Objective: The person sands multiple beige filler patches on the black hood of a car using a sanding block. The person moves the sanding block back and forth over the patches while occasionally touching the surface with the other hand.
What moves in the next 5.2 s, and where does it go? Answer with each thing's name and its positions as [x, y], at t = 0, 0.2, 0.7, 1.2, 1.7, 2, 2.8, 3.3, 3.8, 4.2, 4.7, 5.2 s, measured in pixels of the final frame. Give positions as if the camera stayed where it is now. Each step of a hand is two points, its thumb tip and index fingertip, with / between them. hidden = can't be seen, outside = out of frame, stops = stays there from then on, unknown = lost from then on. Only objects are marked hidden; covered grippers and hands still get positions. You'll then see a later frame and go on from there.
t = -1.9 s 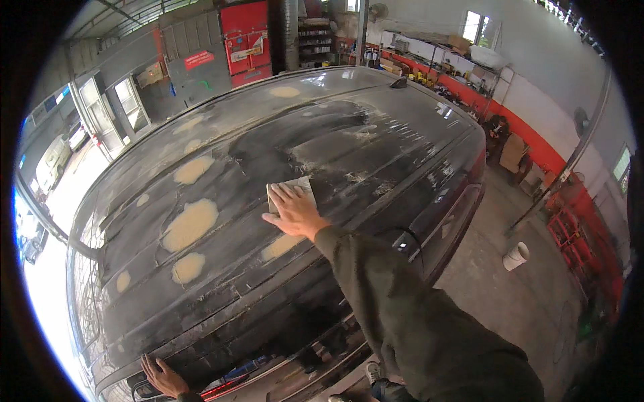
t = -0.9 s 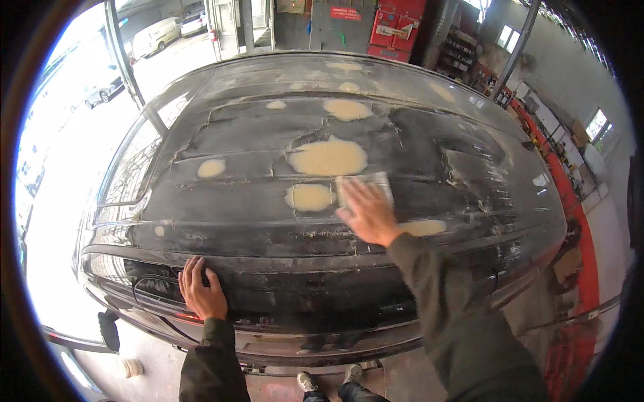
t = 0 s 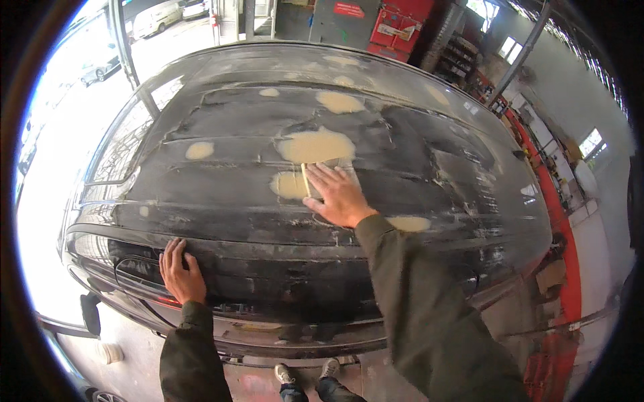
gray and yellow sanding block: [331, 183] [417, 182] [388, 157] [302, 127] [380, 132] [247, 155] [341, 180] [341, 195] [253, 198] [203, 205] [284, 194] [248, 195]
left hand: [185, 255]/[182, 243] [185, 256]/[182, 243] [184, 257]/[182, 244] [186, 257]/[183, 241] [188, 264]/[184, 244] [187, 256]/[184, 238] [199, 254]/[193, 240] [205, 253]/[197, 239] [202, 256]/[195, 243] [206, 255]/[198, 242] [202, 256]/[196, 243] [200, 255]/[194, 245]
right hand: [311, 200]/[315, 169] [390, 189]/[400, 166] [358, 160]/[370, 144] [268, 138]/[289, 120] [338, 132]/[360, 125] [213, 188]/[224, 152] [320, 194]/[323, 166] [339, 215]/[330, 190] [253, 219]/[245, 194] [204, 220]/[200, 199] [283, 221]/[269, 202] [260, 218]/[239, 207]

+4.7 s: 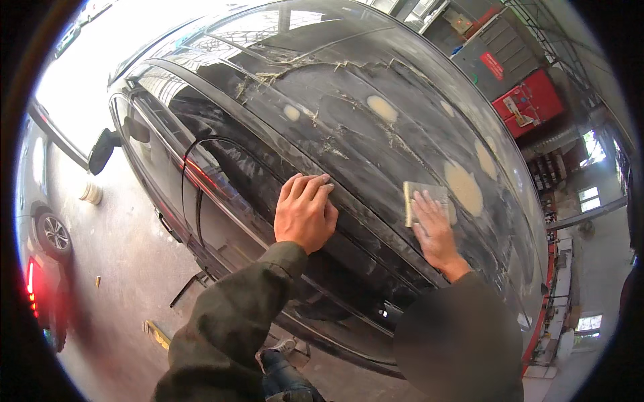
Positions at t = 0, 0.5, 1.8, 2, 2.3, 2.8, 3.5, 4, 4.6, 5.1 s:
gray and yellow sanding block: [426, 204] [403, 182] [353, 144] [384, 169] [385, 173] [363, 157] [309, 110] [410, 196] [480, 243] [442, 174]
left hand: [324, 201]/[330, 186] [324, 199]/[327, 186] [325, 198]/[326, 189] [326, 198]/[327, 191] [324, 197]/[327, 189] [327, 200]/[330, 191] [330, 201]/[329, 191] [329, 205]/[329, 197] [303, 198]/[304, 190] [296, 192]/[297, 186]
right hand: [407, 222]/[408, 199] [396, 207]/[386, 184] [349, 178]/[336, 153] [374, 200]/[358, 178] [383, 213]/[367, 192] [353, 195]/[338, 174] [302, 143]/[286, 124] [400, 232]/[385, 211] [456, 247]/[467, 229] [405, 169]/[424, 155]

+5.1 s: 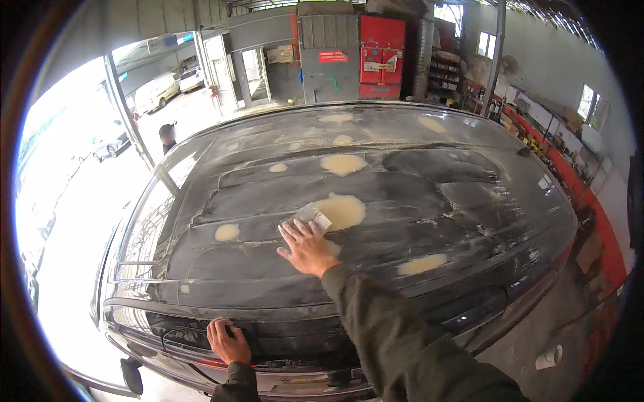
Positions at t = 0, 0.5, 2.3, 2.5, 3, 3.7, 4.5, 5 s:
gray and yellow sanding block: [307, 223] [388, 182] [375, 165] [386, 162] [369, 159] [272, 168] [363, 161] [310, 164]
left hand: [230, 332]/[225, 329] [236, 339]/[230, 334] [225, 354]/[218, 339] [230, 352]/[224, 338] [226, 357]/[219, 345] [238, 352]/[231, 340] [234, 358]/[227, 346] [222, 350]/[216, 339]
right hand: [277, 252]/[282, 228] [354, 189]/[365, 174] [354, 168]/[356, 162] [361, 163]/[366, 155] [352, 159]/[354, 157] [250, 170]/[258, 175] [343, 167]/[346, 161] [300, 167]/[302, 167]

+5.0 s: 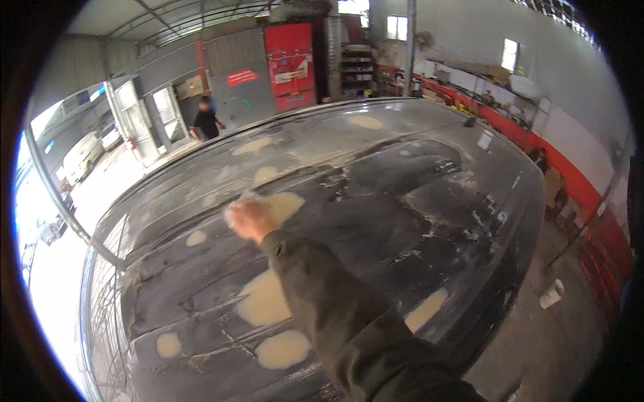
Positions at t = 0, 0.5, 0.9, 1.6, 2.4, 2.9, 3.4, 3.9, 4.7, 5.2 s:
gray and yellow sanding block: [245, 206] [235, 210] [331, 178] [277, 188] [251, 200] [195, 227] [266, 202] [337, 179] [352, 277] [480, 356]
right hand: [234, 214]/[236, 213] [216, 226]/[220, 220] [319, 187]/[317, 179] [233, 200]/[256, 200] [218, 218]/[233, 210] [177, 246]/[187, 233] [254, 210]/[266, 204] [306, 195]/[312, 180] [377, 262]/[359, 248] [504, 341]/[492, 338]

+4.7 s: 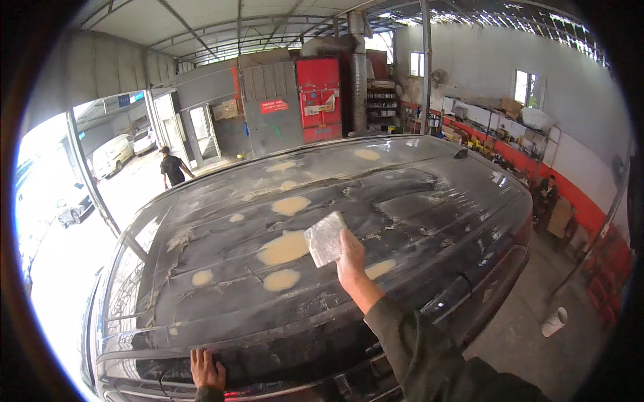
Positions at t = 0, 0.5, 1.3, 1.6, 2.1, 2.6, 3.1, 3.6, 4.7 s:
gray and yellow sanding block: [327, 239] [429, 325] [494, 354] [488, 344] [486, 319] [466, 257] [374, 189] [374, 183] [396, 177]
left hand: [218, 365]/[211, 354] [246, 363]/[219, 347] unknown
right hand: [341, 229]/[334, 224] [452, 316]/[438, 310] [514, 347]/[505, 341] [500, 335]/[493, 330] [495, 314]/[488, 310] [475, 249]/[467, 244] [375, 194]/[370, 185] [344, 196]/[345, 188] [383, 179]/[384, 180]

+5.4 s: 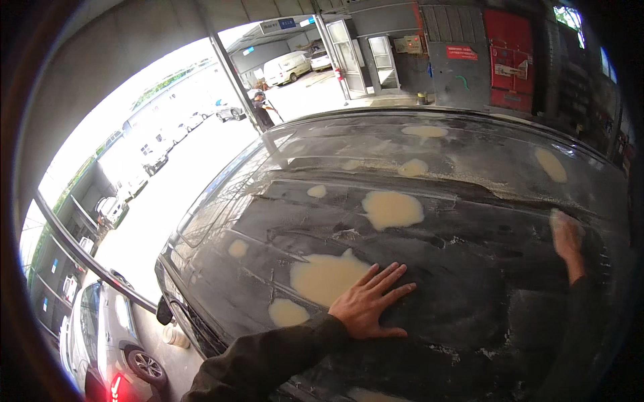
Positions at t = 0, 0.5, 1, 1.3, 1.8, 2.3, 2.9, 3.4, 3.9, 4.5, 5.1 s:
gray and yellow sanding block: [565, 225] [555, 218] [590, 235] [502, 201] [571, 223] [587, 243] [580, 225] [565, 224] [531, 212] [523, 209] [469, 198]
left hand: [402, 334]/[413, 280] [385, 332]/[394, 281] [385, 331]/[395, 281] [384, 330]/[393, 280] [376, 334]/[382, 282] [377, 325]/[386, 279] [380, 331]/[388, 282] [382, 333]/[389, 282] [383, 330]/[390, 282] [387, 331]/[394, 280] [394, 330]/[401, 281]
right hand: [554, 221]/[555, 212] [533, 208]/[543, 210] [567, 214]/[575, 218] [472, 202]/[484, 194] [550, 219]/[562, 213] [574, 242]/[585, 228] [564, 216]/[575, 214] [543, 217]/[556, 216] [498, 211]/[509, 209] [490, 212]/[499, 204] [451, 205]/[459, 191]

